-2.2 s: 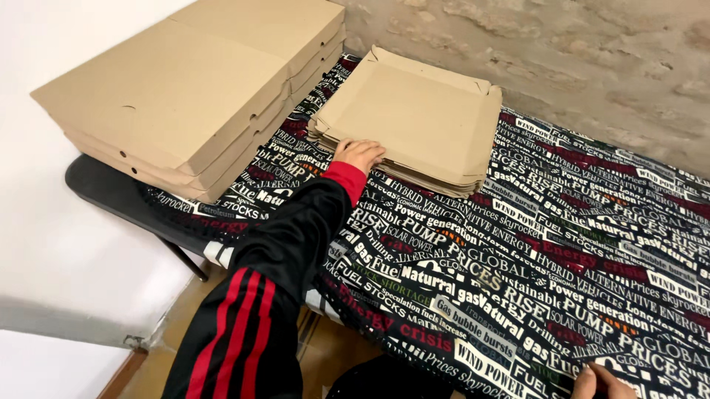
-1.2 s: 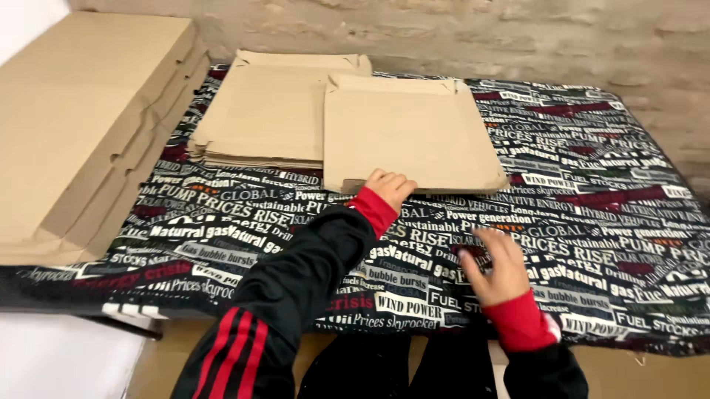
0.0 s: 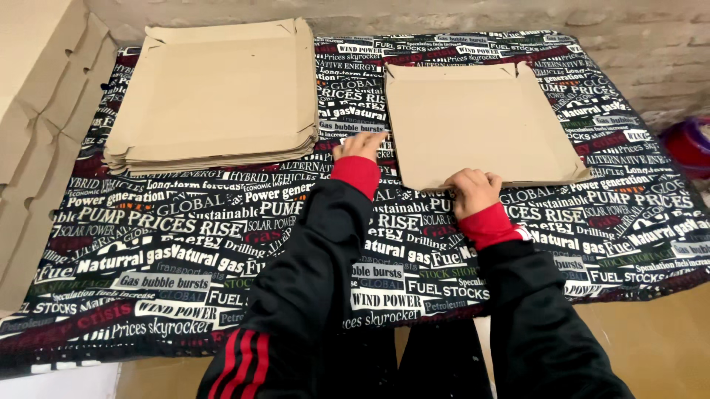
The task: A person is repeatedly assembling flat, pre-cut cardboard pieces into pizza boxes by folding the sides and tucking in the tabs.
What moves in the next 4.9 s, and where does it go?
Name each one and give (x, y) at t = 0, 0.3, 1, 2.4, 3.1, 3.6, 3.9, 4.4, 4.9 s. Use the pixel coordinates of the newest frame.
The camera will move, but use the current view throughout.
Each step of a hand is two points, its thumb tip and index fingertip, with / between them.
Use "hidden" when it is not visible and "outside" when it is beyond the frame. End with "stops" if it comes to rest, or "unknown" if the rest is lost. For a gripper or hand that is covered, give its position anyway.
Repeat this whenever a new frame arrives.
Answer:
brown cardboard pizza box half: (477, 125) (456, 123) (496, 125) (493, 128) (499, 132) (498, 134) (454, 136) (475, 126) (465, 121)
left hand: (381, 148)/(390, 136) (389, 149)/(390, 143) (387, 139)/(393, 131) (394, 141)/(395, 139) (411, 144)/(408, 134) (411, 142)/(405, 133) (358, 117)/(359, 115) (415, 158)/(420, 156) (427, 161)/(423, 157)
right hand: (460, 190)/(448, 188) (465, 187)/(451, 190) (500, 191)/(503, 173) (465, 172)/(468, 174) (471, 171)/(475, 176) (466, 175)/(470, 179) (455, 188)/(458, 192) (444, 190)/(451, 177) (450, 193)/(450, 185)

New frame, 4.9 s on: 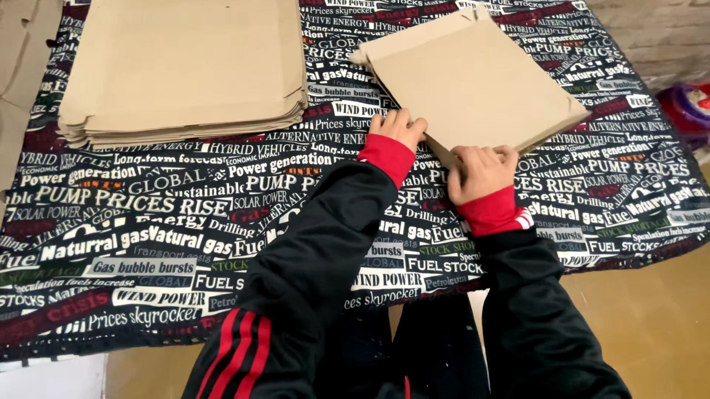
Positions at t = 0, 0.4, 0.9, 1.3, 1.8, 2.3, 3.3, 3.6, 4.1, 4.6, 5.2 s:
brown cardboard pizza box half: (468, 89) (471, 89) (472, 89) (477, 91) (479, 92) (478, 89) (479, 93) (484, 93) (518, 111) (523, 101) (522, 105)
left hand: (425, 133)/(421, 130) (455, 158)/(471, 147) (364, 124)/(369, 116) (382, 122)/(391, 115) (399, 137)/(398, 131) (391, 127)/(389, 125) (381, 106)/(380, 99) (381, 109)/(380, 103) (376, 109)/(377, 103) (395, 126)/(402, 118) (420, 119)/(415, 110)
right hand: (450, 169)/(450, 160) (482, 159)/(479, 143) (474, 160)/(473, 150) (472, 156)/(472, 154) (470, 156)/(471, 151) (470, 154)/(471, 151) (430, 144)/(424, 123) (432, 149)/(428, 133) (610, 184)/(595, 176) (466, 167)/(471, 141) (466, 171)/(474, 139)

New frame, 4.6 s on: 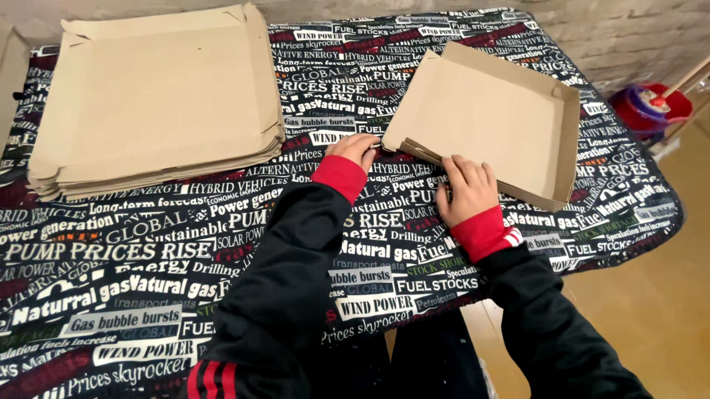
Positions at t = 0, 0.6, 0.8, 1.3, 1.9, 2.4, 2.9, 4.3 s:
brown cardboard pizza box half: (486, 120) (486, 122) (486, 125) (487, 128) (481, 127) (489, 128) (488, 129) (469, 145)
left hand: (370, 150)/(376, 142) (393, 142)/(387, 133) (398, 133)/(388, 133) (388, 145)/(404, 139) (375, 149)/(384, 133) (397, 144)/(397, 141) (401, 152)/(400, 149) (381, 157)/(373, 147)
right hand: (441, 185)/(443, 161) (441, 189)/(445, 158) (441, 187)/(445, 156) (441, 188)/(444, 159) (442, 179)/(443, 166) (448, 165)/(450, 167) (439, 168)/(443, 170) (487, 229)/(493, 231)

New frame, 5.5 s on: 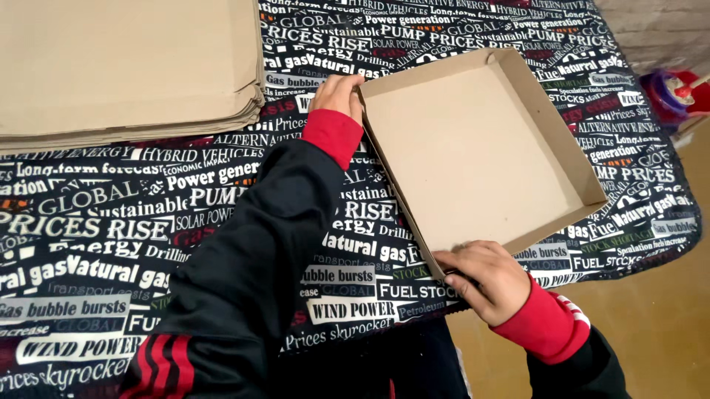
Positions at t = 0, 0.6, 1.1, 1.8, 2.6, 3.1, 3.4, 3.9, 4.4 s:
brown cardboard pizza box half: (472, 161) (477, 159) (478, 159) (477, 160) (465, 157) (530, 72) (577, 24) (611, 68) (627, 147)
left hand: (350, 98)/(361, 84) (357, 105)/(363, 89) (364, 116)/(374, 107) (362, 92)/(371, 95) (330, 35)/(347, 33) (328, 43)/(339, 39) (351, 73)/(356, 65) (407, 177)/(406, 171) (511, 333)/(476, 300)
right hand: (451, 280)/(436, 258) (439, 268)/(432, 255) (436, 266)/(434, 252) (466, 259)/(458, 262) (562, 273)/(646, 265) (582, 206)/(623, 186) (580, 159)/(602, 143) (656, 194)/(666, 184) outside/(705, 239)

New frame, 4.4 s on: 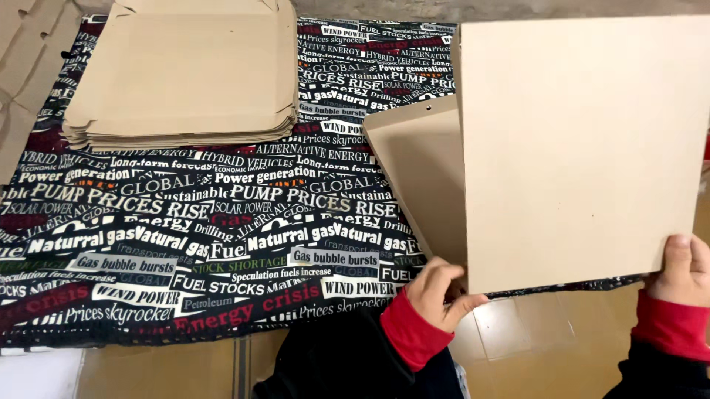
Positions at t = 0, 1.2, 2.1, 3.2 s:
brown cardboard pizza box half: (579, 153) (474, 172) (468, 170) (459, 208)
brown cardboard pizza box half: (433, 172) (433, 172) (470, 176) (453, 234)
left hand: (484, 297)/(458, 274) (451, 260)/(440, 265) (447, 258)/(441, 257) (352, 269)/(347, 246)
right hand: (685, 236)/(668, 240) (596, 188)/(588, 214) (574, 203)/(572, 192) (570, 233)/(602, 221)

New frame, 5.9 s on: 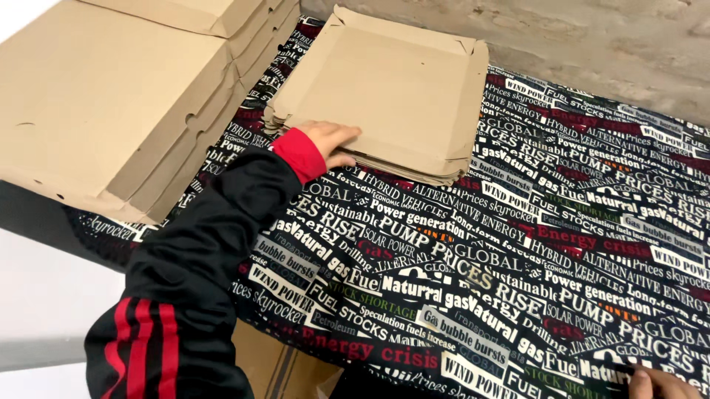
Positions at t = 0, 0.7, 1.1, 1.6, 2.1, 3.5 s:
flat brown cardboard box blank: (383, 94) (382, 85) (440, 114) (625, 214) (651, 221) (647, 222)
left hand: (351, 152)/(353, 122) (349, 134)/(348, 134) (423, 175)/(432, 176) (583, 273)/(608, 273) (564, 253)/(578, 254) (540, 242)/(549, 238)

